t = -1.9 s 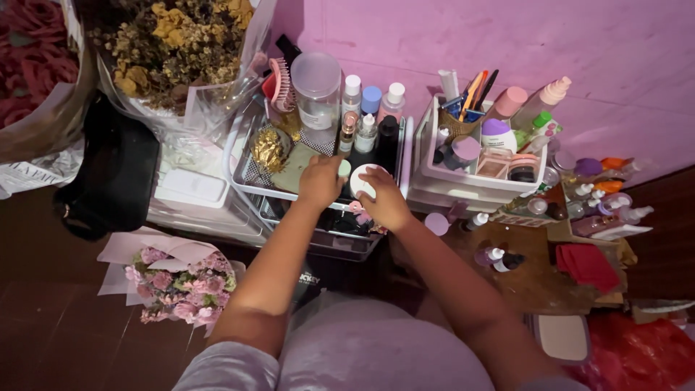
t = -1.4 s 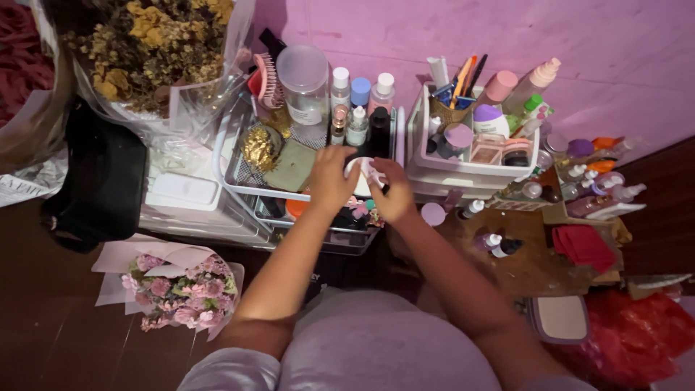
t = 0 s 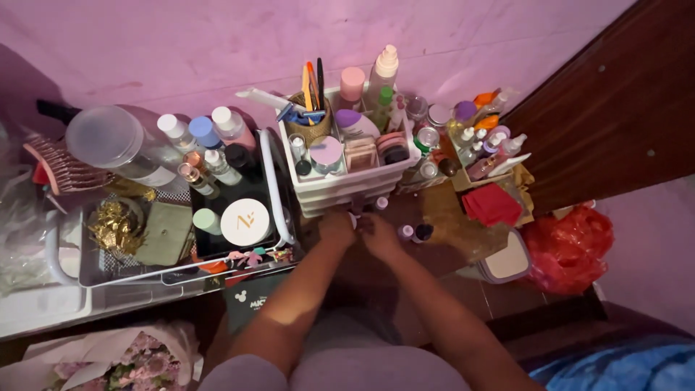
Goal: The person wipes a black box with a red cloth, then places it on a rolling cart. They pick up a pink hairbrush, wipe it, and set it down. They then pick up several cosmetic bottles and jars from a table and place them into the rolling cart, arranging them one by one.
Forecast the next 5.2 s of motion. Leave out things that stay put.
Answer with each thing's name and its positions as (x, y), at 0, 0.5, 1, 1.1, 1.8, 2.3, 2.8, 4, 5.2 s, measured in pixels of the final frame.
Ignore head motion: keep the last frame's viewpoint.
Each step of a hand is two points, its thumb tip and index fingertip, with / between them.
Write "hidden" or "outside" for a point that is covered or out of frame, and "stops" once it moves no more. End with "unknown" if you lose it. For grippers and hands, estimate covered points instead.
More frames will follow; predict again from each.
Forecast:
blue jar with lilac lid: (351, 222) (353, 220) (346, 238) (337, 245) (229, 240) (236, 239) (236, 241) (245, 239) hidden
left hand: (349, 231)/(340, 219) (364, 228)/(343, 210) (364, 262)/(342, 224) (354, 268)/(332, 230) (244, 255)/(221, 219) (248, 258)/(230, 214) (246, 261)/(234, 205) (248, 245)/(243, 212) (285, 239)/(267, 218)
right hand: (359, 232)/(360, 216) (366, 214)/(367, 212) (366, 212)/(353, 216) (358, 213)/(346, 218) (265, 227)/(266, 217) (272, 251)/(254, 213) (276, 253)/(259, 211) (269, 260)/(259, 216) (304, 251)/(298, 221)

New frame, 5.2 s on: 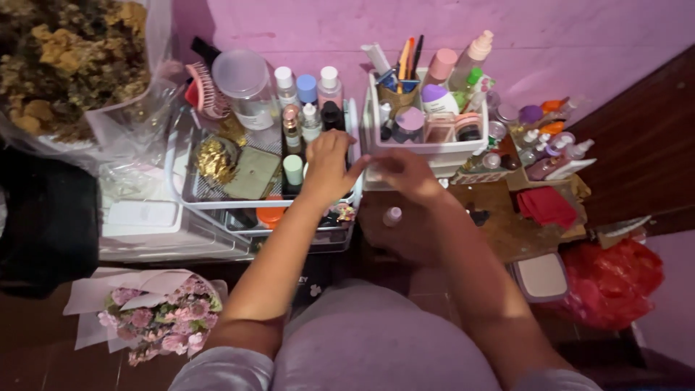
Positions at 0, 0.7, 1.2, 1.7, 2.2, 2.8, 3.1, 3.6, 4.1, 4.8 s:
small purple tube with white cap: hidden (417, 172) (409, 183) (422, 178) (408, 180) (324, 168) (281, 171) (292, 178) stops
left hand: (369, 160)/(355, 143) (418, 180)/(417, 167) (408, 182)/(404, 181) (418, 166)/(417, 167) (404, 172)/(398, 169) (316, 165)/(317, 156) (272, 168)/(275, 161) (280, 177)/(288, 169) (283, 172)/(292, 153) (278, 185)/(286, 167)
right hand: (376, 181)/(376, 154) (450, 172)/(447, 164) (420, 184)/(416, 174) (431, 180)/(428, 165) (410, 198)/(415, 193) (343, 183)/(341, 169) (314, 176)/(311, 167) (300, 179)/(294, 164) (297, 176)/(291, 171) (298, 183)/(293, 175)

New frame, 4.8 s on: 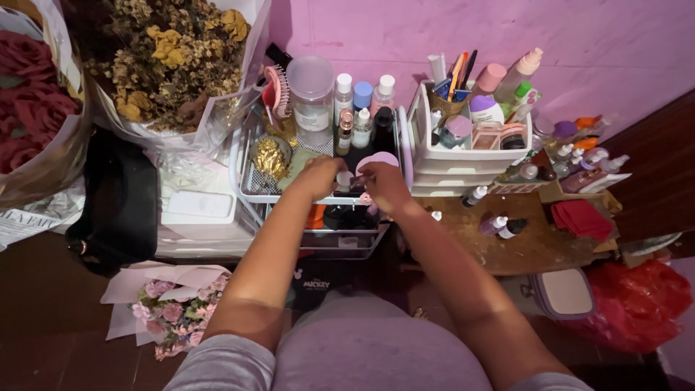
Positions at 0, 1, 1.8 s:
left hand: (335, 188)/(343, 171) (411, 169)/(419, 158) (491, 214)/(498, 205)
right hand: (360, 186)/(355, 178) (425, 176)/(425, 172) (511, 213)/(509, 204)

